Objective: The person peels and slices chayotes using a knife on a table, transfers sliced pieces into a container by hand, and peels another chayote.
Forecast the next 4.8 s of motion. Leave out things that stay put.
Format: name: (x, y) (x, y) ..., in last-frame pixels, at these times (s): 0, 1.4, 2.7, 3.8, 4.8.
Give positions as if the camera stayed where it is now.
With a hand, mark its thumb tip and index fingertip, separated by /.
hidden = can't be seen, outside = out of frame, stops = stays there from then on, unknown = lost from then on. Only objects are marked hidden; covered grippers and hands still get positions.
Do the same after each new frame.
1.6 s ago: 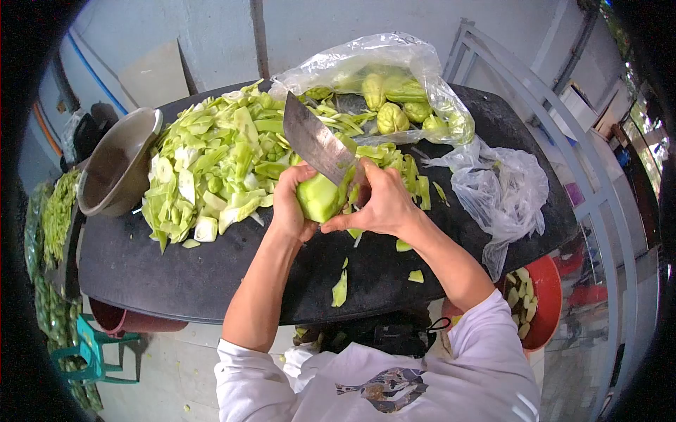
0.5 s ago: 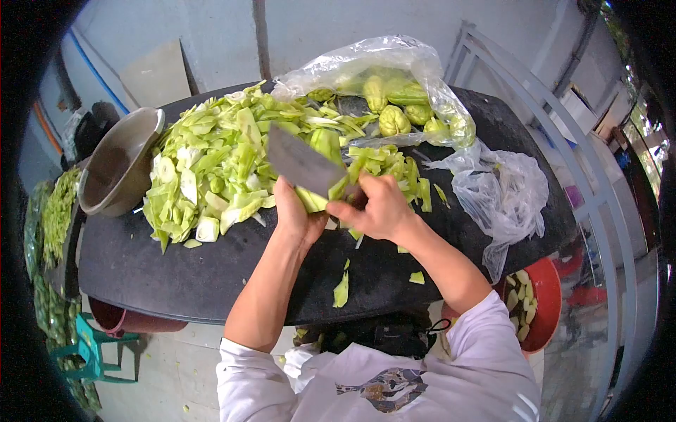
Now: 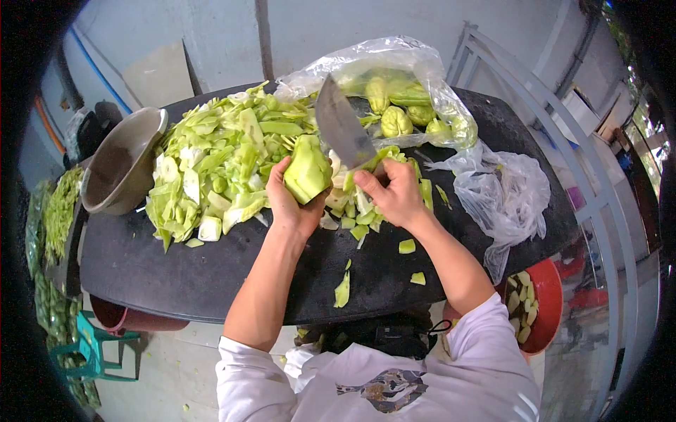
large knife with red handle: (349, 133) (376, 132) (369, 137) (373, 132) (374, 134)
partly peeled green chayote: (307, 170) (318, 176) (323, 178) stops
left hand: (284, 159)/(307, 150) (300, 159)/(329, 155) (306, 165)/(330, 160) (307, 165)/(329, 160) (304, 163)/(336, 160)
right hand: (350, 180)/(371, 185) (391, 138)/(389, 167) (363, 169)/(388, 182) (364, 171)/(385, 175) (361, 181)/(369, 152)

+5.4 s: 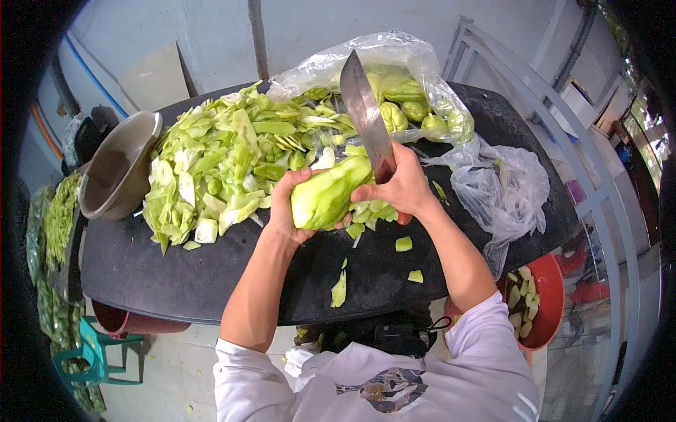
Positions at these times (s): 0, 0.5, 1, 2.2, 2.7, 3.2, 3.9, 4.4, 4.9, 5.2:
large knife with red handle: (369, 121) (361, 126) (347, 129) (322, 151) (318, 155) (311, 163) (301, 181) (356, 135) (378, 118) (374, 115)
partly peeled green chayote: (328, 193) (327, 193) (323, 190) (316, 192) (314, 193) (313, 192) (313, 159) (310, 171) (335, 183) (337, 189)
left hand: (301, 166)/(341, 170) (301, 171)/(340, 170) (302, 170)/(331, 161) (293, 170)/(317, 156) (288, 171)/(310, 157) (287, 174)/(305, 158) (281, 179)/(301, 162) (286, 164)/(311, 156) (311, 174)/(340, 160) (316, 186)/(344, 167)
right hand: (351, 197)/(363, 156) (349, 198)/(363, 162) (339, 205)/(362, 177) (328, 223)/(350, 184) (326, 223)/(354, 182) (320, 225)/(350, 187) (315, 224)/(341, 195) (369, 147)/(368, 193) (354, 190)/(366, 147) (354, 199)/(370, 146)

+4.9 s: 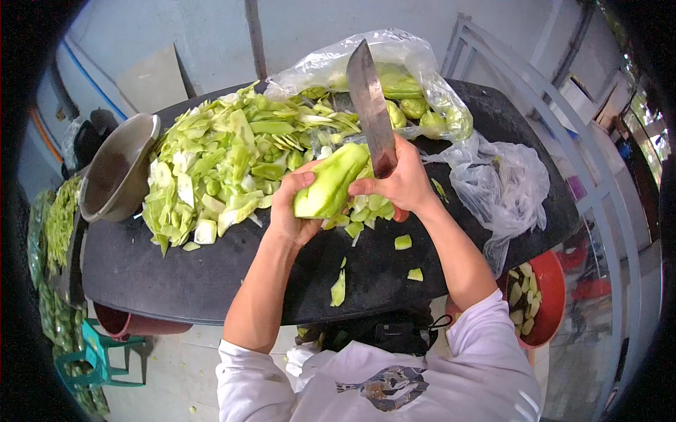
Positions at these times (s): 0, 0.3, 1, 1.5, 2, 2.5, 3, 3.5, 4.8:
large knife with red handle: (374, 116) (371, 113) (346, 123) (323, 141) (337, 125) (322, 141) (306, 161) (297, 179) (372, 116)
partly peeled green chayote: (332, 183) (334, 188) (326, 186) (317, 189) (322, 185) (320, 190) (320, 192) (329, 159) (334, 189)
left hand: (307, 173)/(337, 159) (312, 186)/(341, 165) (309, 181)/(331, 158) (306, 179)/(327, 155) (310, 180)/(331, 156) (306, 176)/(327, 155) (293, 171)/(315, 157) (291, 168)/(314, 160) (314, 180)/(342, 163)
right hand: (350, 189)/(362, 145) (351, 198)/(367, 145) (340, 203)/(361, 164) (329, 228)/(353, 176) (334, 219)/(363, 161) (326, 224)/(353, 172) (324, 216)/(354, 171) (321, 212)/(351, 192) (351, 193)/(365, 146)

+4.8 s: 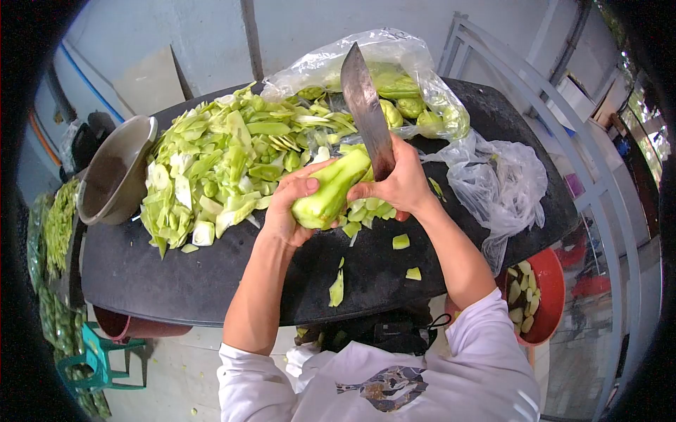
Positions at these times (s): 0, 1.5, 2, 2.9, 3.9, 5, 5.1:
large knife with red handle: (369, 116) (324, 133) (310, 149) (341, 121) (365, 120) (361, 121) (358, 122)
partly peeled green chayote: (331, 189) (319, 186) (314, 189) (309, 170) (322, 182) stops
left hand: (311, 180)/(339, 164) (305, 168)/(323, 154) (298, 167)/(317, 157) (282, 157)/(308, 154) (292, 165)/(330, 160) (299, 175)/(333, 159) (299, 175)/(333, 159)
right hand: (348, 193)/(362, 146) (324, 220)/(340, 171) (321, 216)/(340, 180) (350, 161)/(360, 180) (347, 172)/(362, 162) (344, 177)/(364, 166) (343, 176)/(363, 168)

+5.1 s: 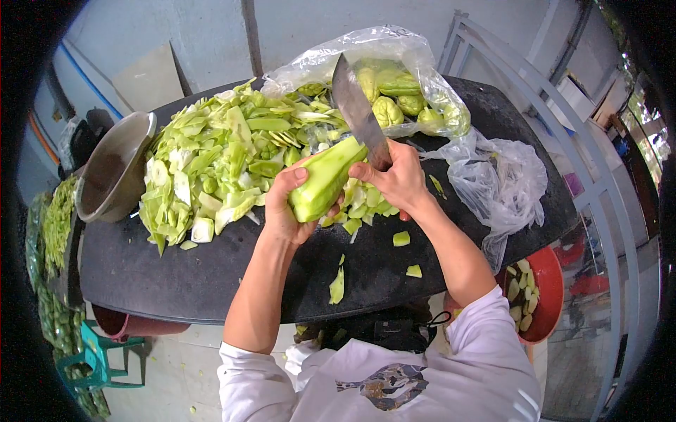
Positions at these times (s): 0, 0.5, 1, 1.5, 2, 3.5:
large knife with red handle: (360, 118) (350, 118) (339, 123) (329, 127) (327, 128) (362, 123)
partly peeled green chayote: (325, 179) (322, 179) (319, 179) (316, 179) (318, 177) (316, 166)
left hand: (301, 171)/(335, 155) (302, 172)/(330, 151) (298, 170)/(325, 148) (295, 172)/(320, 148) (300, 174)/(321, 147) (294, 158)/(327, 150)
right hand: (345, 172)/(365, 165) (339, 176)/(364, 168) (332, 191)/(361, 173) (324, 206)/(357, 180) (318, 217)/(350, 187) (376, 132)/(371, 172)

